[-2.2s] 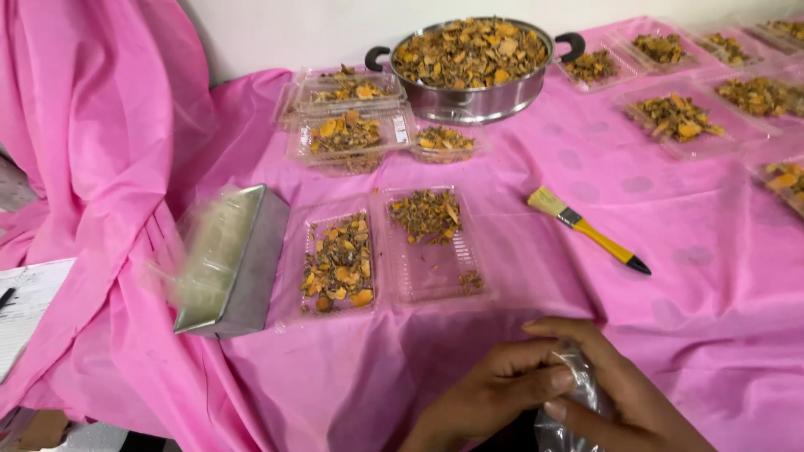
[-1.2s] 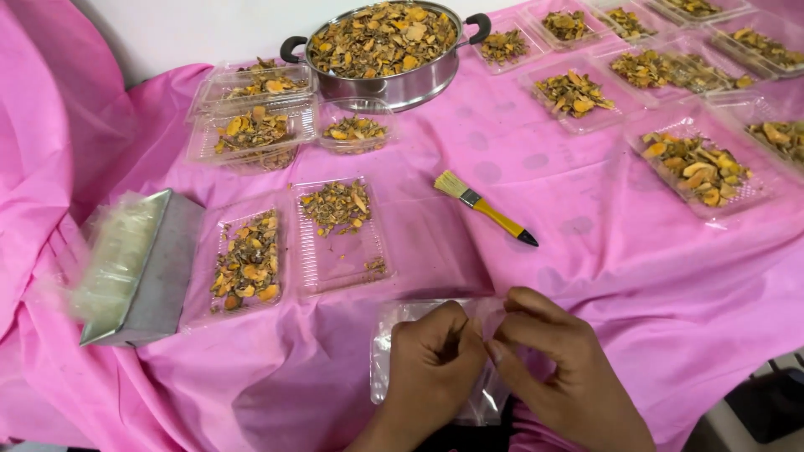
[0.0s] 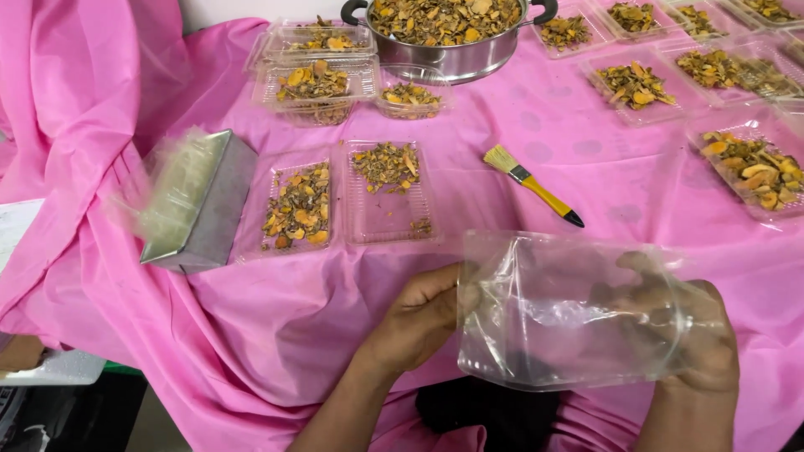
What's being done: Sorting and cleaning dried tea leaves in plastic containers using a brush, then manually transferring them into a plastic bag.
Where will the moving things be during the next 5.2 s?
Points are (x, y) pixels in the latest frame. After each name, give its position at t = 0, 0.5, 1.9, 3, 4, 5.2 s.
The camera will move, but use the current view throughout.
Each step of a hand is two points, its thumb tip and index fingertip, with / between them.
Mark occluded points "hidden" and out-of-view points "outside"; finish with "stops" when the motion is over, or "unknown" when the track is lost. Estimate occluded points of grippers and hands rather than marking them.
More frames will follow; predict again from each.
clear plastic bag: (572, 311) (528, 301) (298, 225) (304, 211) (310, 200) (302, 222)
small pile of dried tea leaves: (387, 166) (387, 166) (387, 166) (384, 176) (391, 170) (374, 177)
left hand: (469, 294)/(493, 293) (412, 278)/(429, 263) (345, 223)/(316, 186) (347, 197)/(314, 185) (361, 190)/(323, 173) (341, 224)/(311, 188)
right hand: (650, 338)/(625, 303) (596, 309)/(565, 288) (396, 168)/(375, 130) (375, 189)/(367, 171) (372, 150)/(362, 148) (366, 202)/(351, 158)

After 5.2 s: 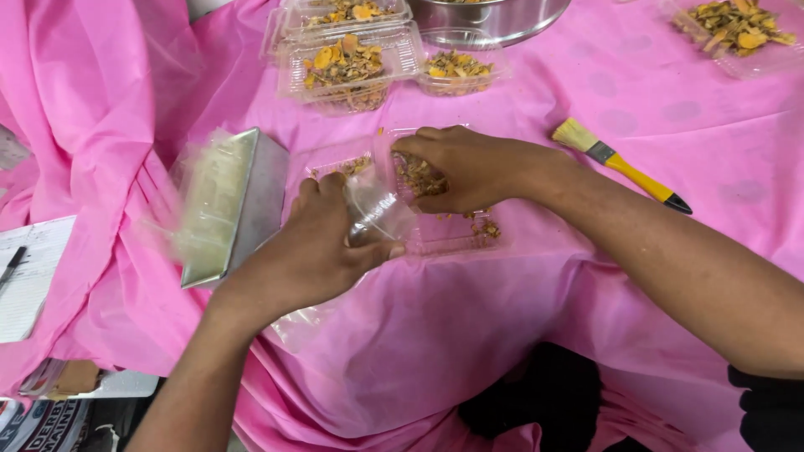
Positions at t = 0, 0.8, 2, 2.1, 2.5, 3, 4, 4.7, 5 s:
clear plastic bag: (349, 245) (351, 245) (366, 237) (366, 220) (338, 236) (341, 245) (352, 249) (360, 243) (365, 240)
small pile of dried tea leaves: (421, 176) (426, 187) (462, 202) (462, 202) (462, 202) (451, 205) (450, 197) (454, 184) (433, 149)
left hand: (397, 246)/(355, 201) (406, 248)/(365, 175) (426, 218)/(383, 190) (424, 207)/(380, 165) (394, 226)/(346, 196) (397, 235)/(352, 198) (412, 234)/(358, 186) (419, 229)/(385, 189) (426, 223)/(387, 201)
right hand: (416, 208)/(393, 155) (419, 208)/(402, 177) (407, 166)/(393, 186) (399, 162)/(392, 198) (425, 177)/(395, 154) (423, 204)/(421, 210) (474, 218)/(433, 185) (458, 195)/(430, 192) (430, 175)/(423, 174)

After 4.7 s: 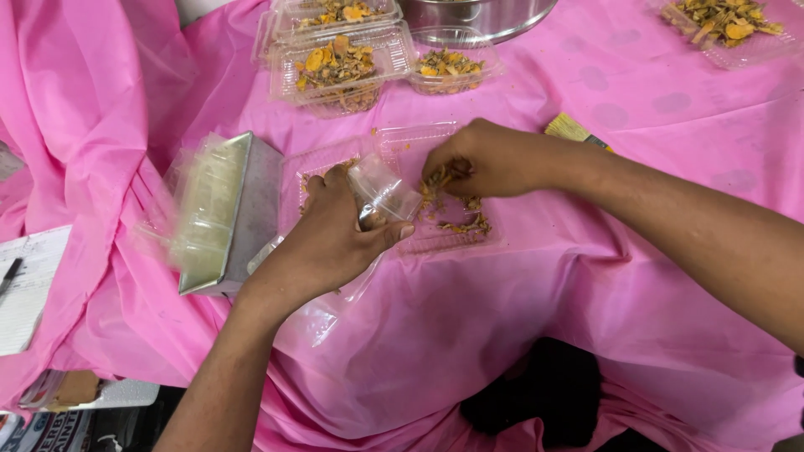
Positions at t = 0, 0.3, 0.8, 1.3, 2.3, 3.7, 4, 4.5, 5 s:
clear plastic bag: (354, 241) (359, 238) (356, 203) (293, 188) (369, 270) (371, 282) stops
small pile of dried tea leaves: (446, 180) (423, 144) (448, 196) (448, 196) (431, 211) (439, 211) (440, 213) (439, 214) (449, 195)
left hand: (412, 225)/(377, 186) (420, 219)/(380, 198) (404, 179)/(352, 150) (325, 183)/(259, 136) (406, 262)/(386, 221) (408, 263)/(377, 223) (407, 264)/(373, 227) (408, 261)/(367, 228) (406, 262)/(366, 226)
right hand: (450, 190)/(422, 188) (421, 171)/(415, 170) (370, 121)/(341, 133) (476, 312)/(523, 300) (435, 202)/(415, 209) (473, 218)/(445, 213) (434, 241)/(409, 188) (420, 230)/(402, 216) (461, 216)/(409, 182)

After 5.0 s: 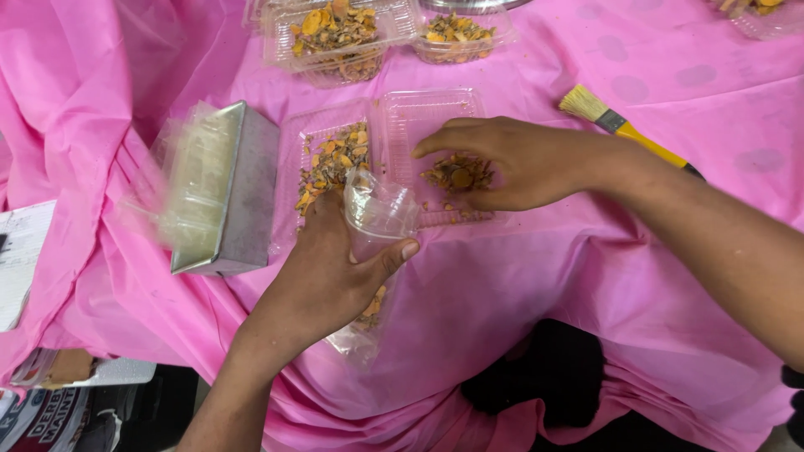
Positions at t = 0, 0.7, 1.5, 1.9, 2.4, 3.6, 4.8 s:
clear plastic bag: (369, 259) (372, 256) (391, 234) (388, 245) stops
small pile of dried tea leaves: (459, 173) (448, 191) (468, 178) (444, 176) (466, 165) (468, 164) (465, 158)
left hand: (411, 244)/(369, 204) (414, 241)/(374, 203) (430, 213)/(382, 184) (434, 227)/(377, 206) (435, 222)/(399, 195) (431, 221)/(388, 195) (429, 220)/(394, 206)
right hand: (471, 196)/(416, 158) (450, 193)/(429, 184) (396, 164)/(364, 166) (441, 195)/(416, 179) (475, 135)/(459, 149) (481, 157)/(443, 155) (483, 173)/(447, 159)

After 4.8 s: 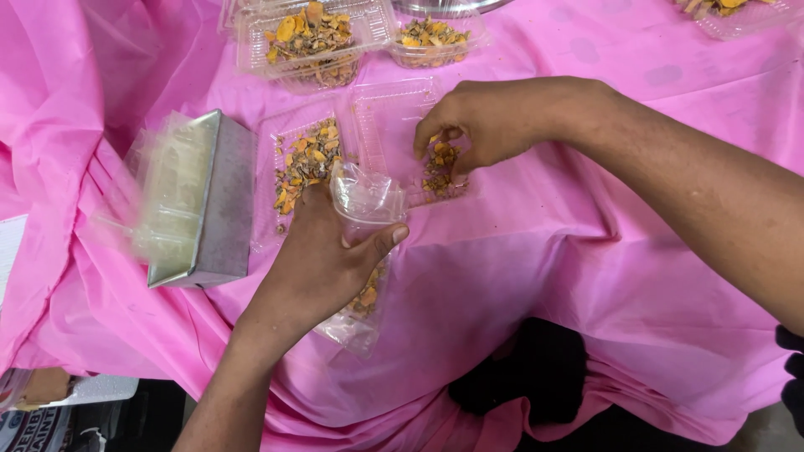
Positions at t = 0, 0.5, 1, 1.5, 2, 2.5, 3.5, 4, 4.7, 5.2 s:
small pile of dried tea leaves: (441, 163) (437, 163) (434, 150) (437, 150) (435, 149) (430, 157) (429, 166) (451, 177) (444, 159) (449, 165)
left hand: (405, 226)/(371, 213) (406, 225)/(379, 208) (405, 226)/(362, 201) (413, 224)/(409, 196) (413, 224)/(392, 209) (416, 225)/(380, 243) (412, 224)/(364, 252) (414, 227)/(388, 241) (409, 233)/(398, 229) (407, 233)/(355, 253)
right hand: (459, 177)/(424, 164) (441, 184)/(404, 165) (432, 196)/(397, 128) (455, 185)/(397, 127) (430, 174)/(412, 134) (436, 156)/(426, 164) (424, 174)/(393, 168) (415, 141)/(414, 154) (464, 174)/(445, 167) (458, 172)/(443, 182)

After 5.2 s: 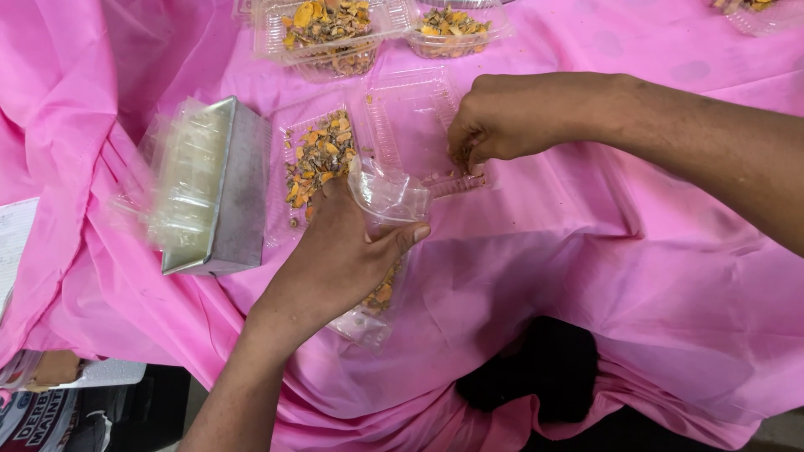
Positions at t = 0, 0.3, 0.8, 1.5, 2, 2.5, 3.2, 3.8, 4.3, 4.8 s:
small pile of dried tea leaves: (467, 156) (465, 168) (462, 169) (462, 169) (462, 169) (461, 167) (459, 167) (456, 169) (454, 170) (467, 170)
left hand: (426, 222)/(373, 242) (423, 226)/(367, 245) (428, 225)/(386, 236) (424, 220)/(402, 218) (424, 219)/(379, 235) (416, 220)/(388, 232) (423, 221)/(405, 222) (430, 218)/(405, 190) (419, 224)/(402, 198) (429, 214)/(415, 203)
right hand: (477, 163)/(460, 173) (475, 162)/(457, 175) (442, 151)/(435, 151) (514, 118)/(500, 110) (459, 111)/(452, 115) (465, 157)/(466, 153) (474, 145)/(473, 159) (406, 162)/(394, 177) (460, 167)/(449, 175) (421, 131)/(429, 142)

